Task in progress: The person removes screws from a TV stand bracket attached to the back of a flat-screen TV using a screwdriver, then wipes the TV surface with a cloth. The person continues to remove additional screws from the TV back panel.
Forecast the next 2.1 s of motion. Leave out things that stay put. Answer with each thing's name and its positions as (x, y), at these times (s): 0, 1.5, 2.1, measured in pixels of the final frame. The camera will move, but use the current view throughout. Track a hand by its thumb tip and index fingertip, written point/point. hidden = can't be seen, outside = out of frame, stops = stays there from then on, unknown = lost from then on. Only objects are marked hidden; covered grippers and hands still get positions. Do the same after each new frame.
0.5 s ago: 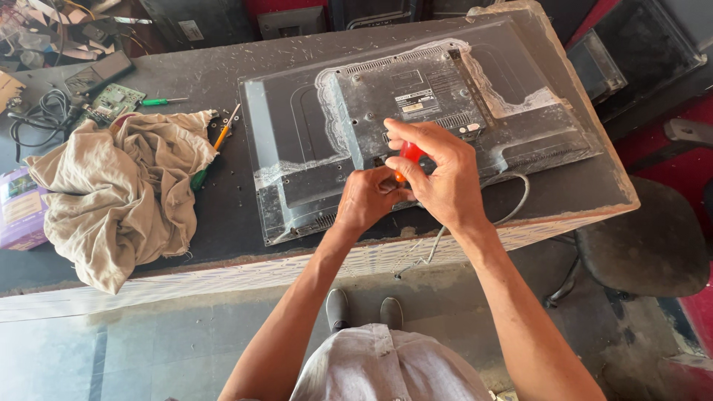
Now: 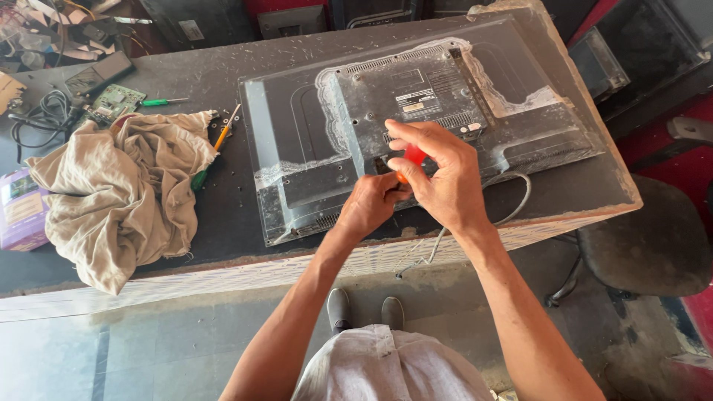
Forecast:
red-handled screwdriver: (407, 167) (424, 156) (477, 155)
left hand: (407, 194)/(402, 186) (387, 209)/(403, 175) (248, 194)/(249, 176)
right hand: (392, 163)/(389, 122) (422, 143)/(426, 82) (490, 145)/(527, 91)

